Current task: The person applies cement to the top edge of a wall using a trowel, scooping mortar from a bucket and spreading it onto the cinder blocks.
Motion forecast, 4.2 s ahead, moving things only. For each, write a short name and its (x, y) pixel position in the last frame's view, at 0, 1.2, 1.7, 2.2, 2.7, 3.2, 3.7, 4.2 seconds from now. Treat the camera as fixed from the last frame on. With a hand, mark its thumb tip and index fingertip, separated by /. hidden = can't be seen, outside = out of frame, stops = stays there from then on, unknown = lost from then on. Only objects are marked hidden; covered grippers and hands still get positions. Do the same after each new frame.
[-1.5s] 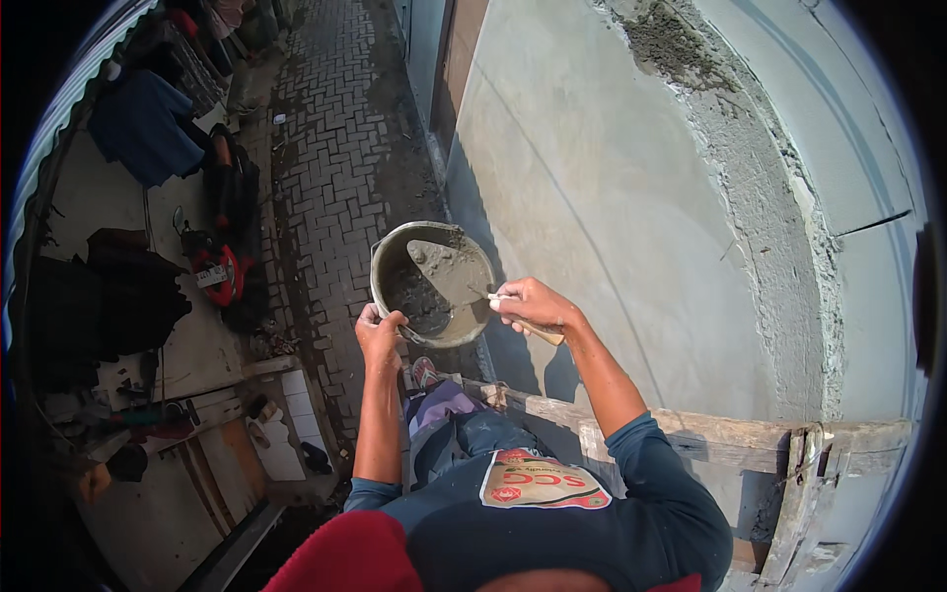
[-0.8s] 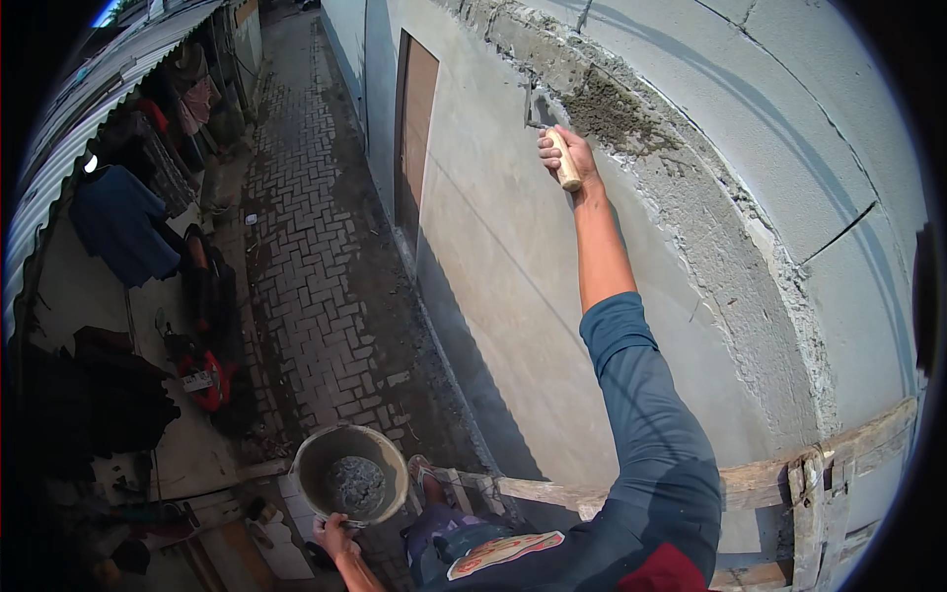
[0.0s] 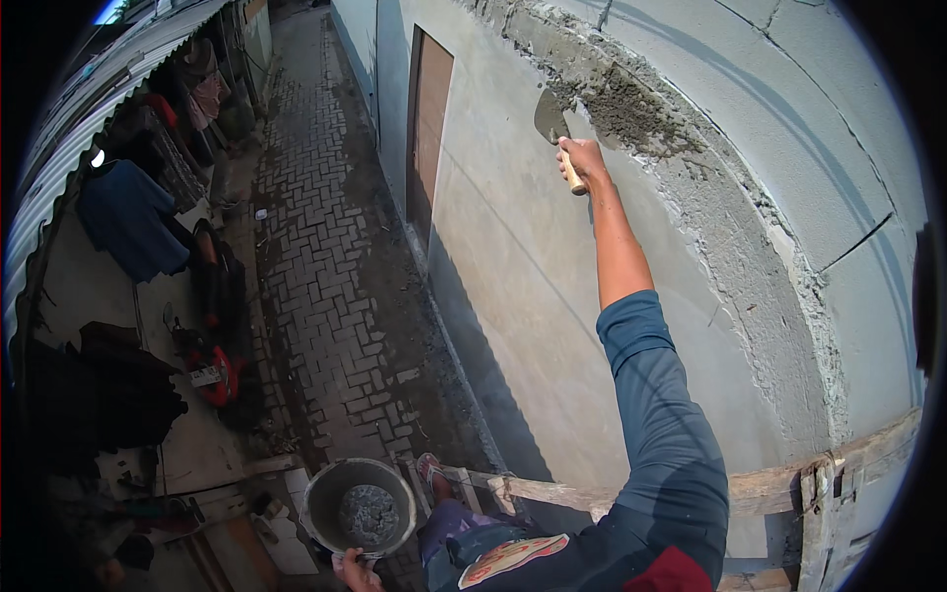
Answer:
grey plastic bucket: (360, 508) (368, 501) (364, 504) (365, 515) (361, 511) (371, 497) (384, 469) (414, 382)
wooden-handled trowel: (556, 132) (552, 143) (580, 127) (573, 129) (537, 122) (568, 114) (590, 147) (479, 356)
left hand: (353, 548)/(342, 543) (359, 533)/(350, 528) (356, 539)/(347, 536) (361, 550)/(349, 544) (353, 541)/(344, 535) (364, 531)/(356, 527) (369, 497)/(360, 496) (391, 414)/(382, 409)
right hand: (559, 134)/(559, 145) (546, 149)/(547, 159) (562, 140)/(564, 146) (554, 148)/(562, 149) (541, 120)/(540, 128) (575, 115)/(572, 127) (600, 164)/(601, 174) (494, 387)/(500, 370)

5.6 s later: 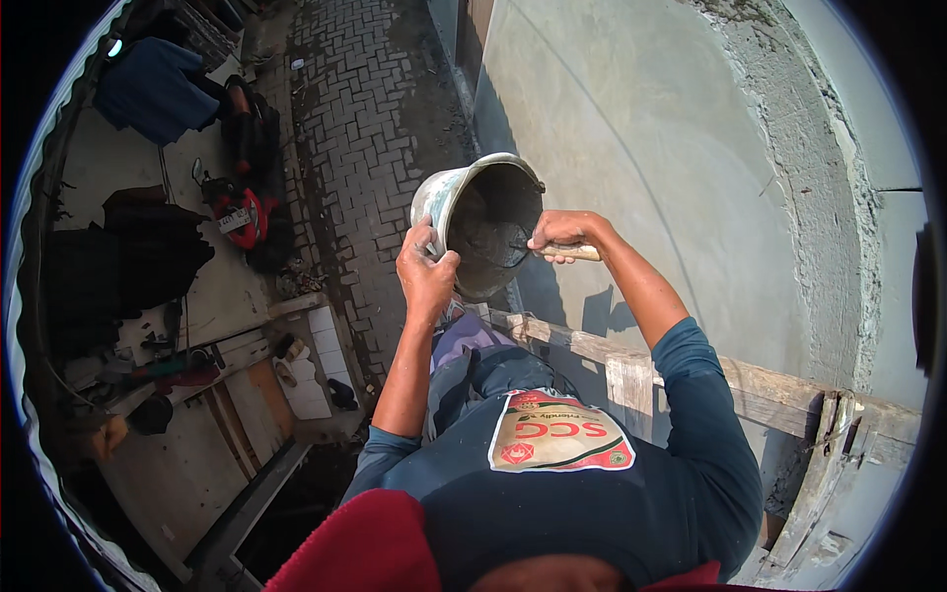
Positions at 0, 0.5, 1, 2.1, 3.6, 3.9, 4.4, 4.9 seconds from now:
grey plastic bucket: (476, 225) (474, 222) (479, 230) (466, 222) (510, 209) (500, 208) (489, 211) (475, 201)
wooden-handled trowel: (518, 247) (503, 242) (524, 244) (515, 209) (570, 192) (563, 181) (523, 249) (509, 223)
left hand: (451, 252)/(439, 233) (438, 254)/(430, 242) (440, 257)/(431, 247) (428, 252)/(420, 244) (476, 234)/(464, 209) (468, 233)/(457, 215) (447, 241)/(443, 218) (434, 231)/(425, 220)
right hand: (531, 243)/(545, 252) (524, 248)/(525, 262) (538, 252)/(543, 272) (537, 223)/(539, 240) (564, 216)/(575, 220) (567, 202)/(570, 205) (546, 249)/(553, 261) (536, 224)/(544, 241)

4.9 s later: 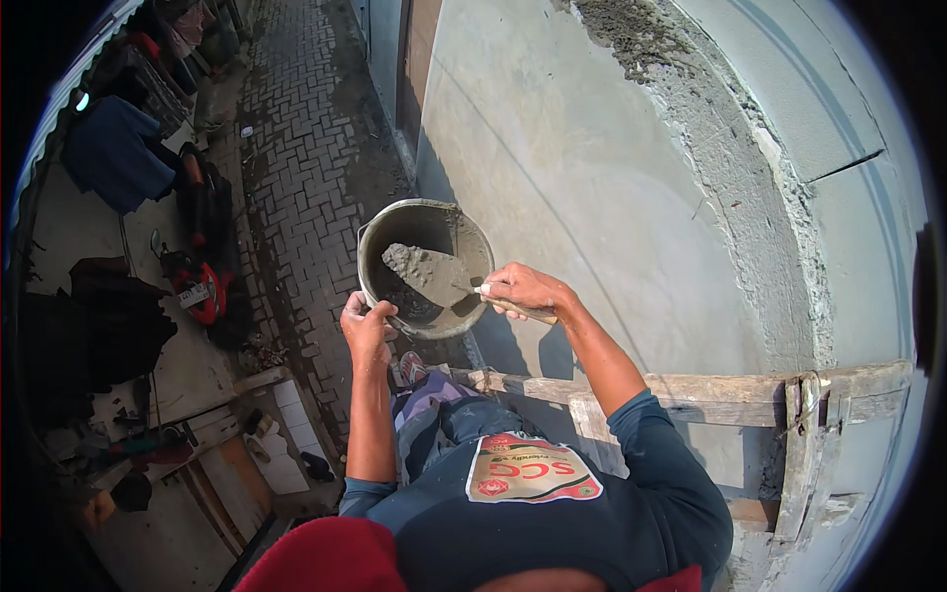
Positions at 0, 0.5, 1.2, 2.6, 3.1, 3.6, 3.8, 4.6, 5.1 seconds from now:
grey plastic bucket: (425, 269) (387, 273) (376, 323) (446, 258) (391, 315) (345, 344) (338, 353) (365, 351) (433, 278)
wooden-handled trowel: (459, 287) (554, 91) (588, 82) (588, 116) (650, 87) (645, 97) (666, 103) (654, 85) (473, 247)
left hand: (389, 302)/(380, 293) (358, 310)/(347, 305) (352, 358)/(344, 353) (413, 285)/(402, 278) (364, 346)/(353, 340) (324, 376)/(315, 371) (321, 389)/(313, 384) (345, 381)/(336, 376) (405, 308)/(396, 284)
right hand: (484, 285)/(494, 300) (598, 93)/(575, 106) (593, 88)/(589, 100) (582, 140)/(585, 145) (627, 99)/(640, 103) (622, 109)/(635, 111) (636, 117)/(649, 122) (628, 96)/(633, 106) (490, 281)/(493, 272)

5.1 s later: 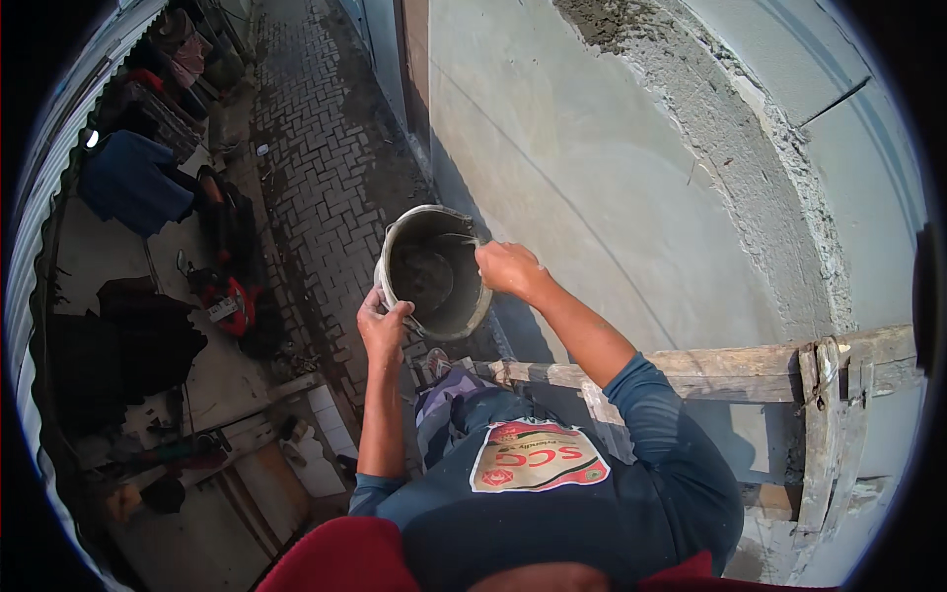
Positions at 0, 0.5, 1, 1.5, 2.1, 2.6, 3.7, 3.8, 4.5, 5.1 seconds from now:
grey plastic bucket: (434, 274) (450, 274) (431, 267) (403, 243) (367, 335) (379, 334) (436, 250) (436, 251) (370, 350) (355, 367)
wooden-handled trowel: (469, 240) (493, 291) (468, 287) (454, 148) (594, 95) (578, 43) (525, 161) (539, 141) (640, 57) (591, 48)
left hand: (408, 304)/(399, 282) (427, 302)/(416, 290) (401, 299)/(394, 286) (376, 283)/(362, 279) (349, 365)/(342, 365) (359, 370)/(350, 368) (410, 277)/(402, 273) (409, 278)/(401, 274) (354, 385)/(346, 383) (344, 401)/(336, 399)
right hand: (489, 271)/(491, 262) (512, 280)/(523, 289) (498, 285)/(497, 296) (518, 133)/(487, 154) (601, 112)/(598, 122) (586, 46)/(584, 59) (524, 203)/(535, 195) (535, 178)/(546, 173) (623, 74)/(620, 76) (572, 65)/(574, 70)

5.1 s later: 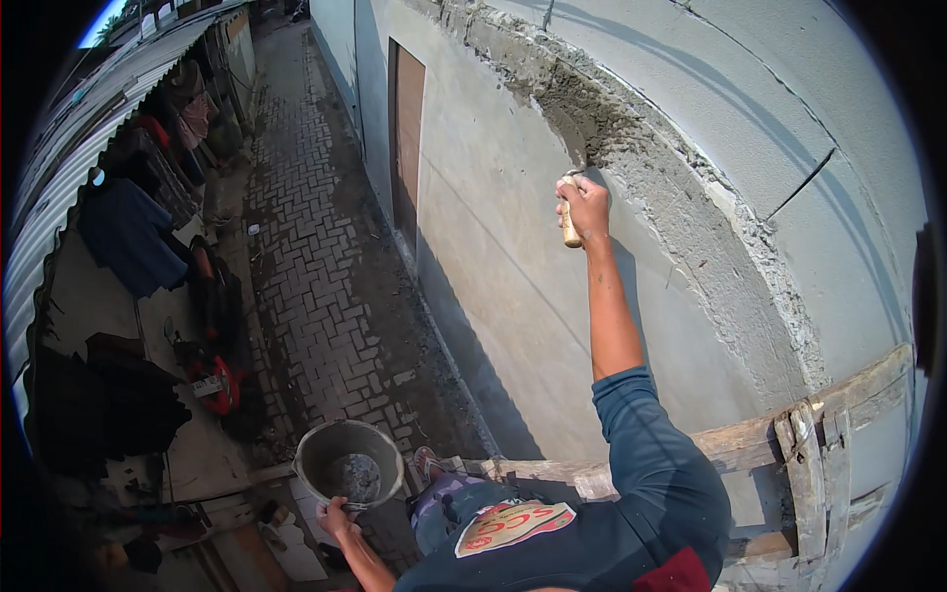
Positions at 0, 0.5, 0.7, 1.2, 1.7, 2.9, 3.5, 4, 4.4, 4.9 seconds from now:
grey plastic bucket: (349, 465) (394, 428) (417, 382) (421, 370) (406, 373) (417, 379) (416, 379) (406, 378) (401, 369) (391, 374)
wooden-handled trowel: (577, 160) (524, 232) (467, 327) (462, 340) (418, 351) (447, 332) (458, 376) (435, 388) (439, 383) (430, 376)
left hand: (339, 496)/(330, 494) (370, 453)/(366, 452) (394, 408)/(388, 404) (392, 402)/(381, 380) (374, 407)/(367, 386) (391, 406)/(385, 390) (397, 408)/(388, 390) (382, 412)/(372, 392) (377, 401)/(369, 391) (366, 408)/(358, 405)
right hand: (560, 178)/(561, 183) (542, 276)/(543, 277) (484, 345)/(494, 343) (481, 358)/(490, 356) (443, 379)/(442, 374) (468, 356)/(472, 353) (479, 369)/(484, 375) (465, 382)/(468, 393) (464, 376)/(469, 388) (459, 372)/(466, 382)

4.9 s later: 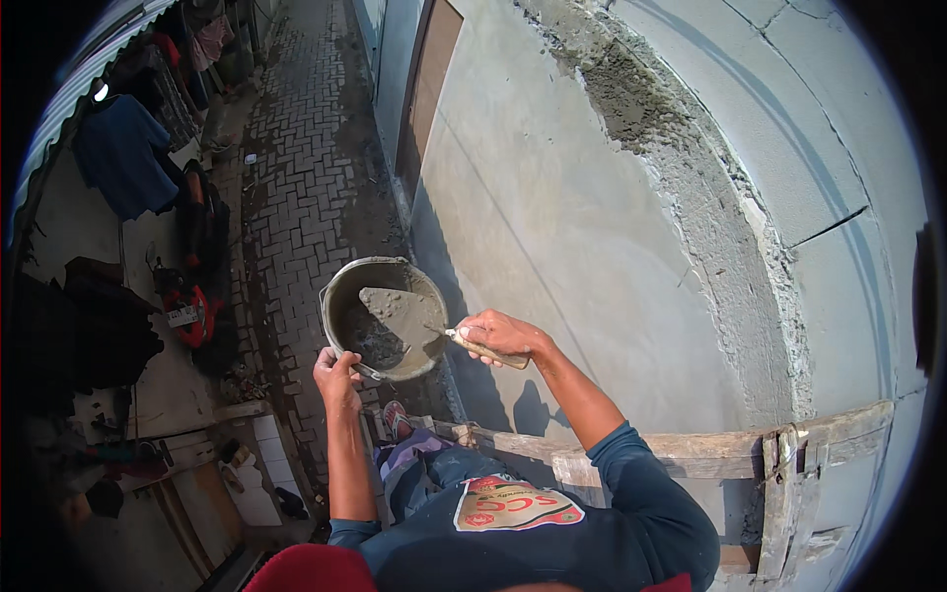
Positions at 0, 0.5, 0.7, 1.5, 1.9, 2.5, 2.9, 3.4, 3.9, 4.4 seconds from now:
grey plastic bucket: (385, 318) (345, 345) (324, 375) (330, 381) (332, 394) (357, 364) (375, 301) (351, 342) (335, 389) (379, 341)
wooden-handled trowel: (429, 327) (459, 148) (613, 103) (563, 120) (590, 112) (620, 111) (459, 264) (621, 95) (595, 114) (501, 223)
left hand: (353, 351)/(344, 347) (321, 382)/(313, 383) (304, 413)/(297, 414) (309, 420)/(303, 418) (314, 427)/(308, 426) (335, 394)/(328, 395) (349, 333)/(341, 333) (325, 374)/(319, 374) (312, 417)/(305, 416) (351, 369)/(346, 359)
right hand: (461, 328)/(465, 339) (520, 144)/(498, 160) (644, 124)/(618, 121) (568, 122)/(569, 132) (597, 112)/(594, 124) (616, 136)/(618, 141) (477, 293)/(487, 279) (606, 108)/(603, 117) (582, 118)/(579, 122) (539, 253)/(537, 248)

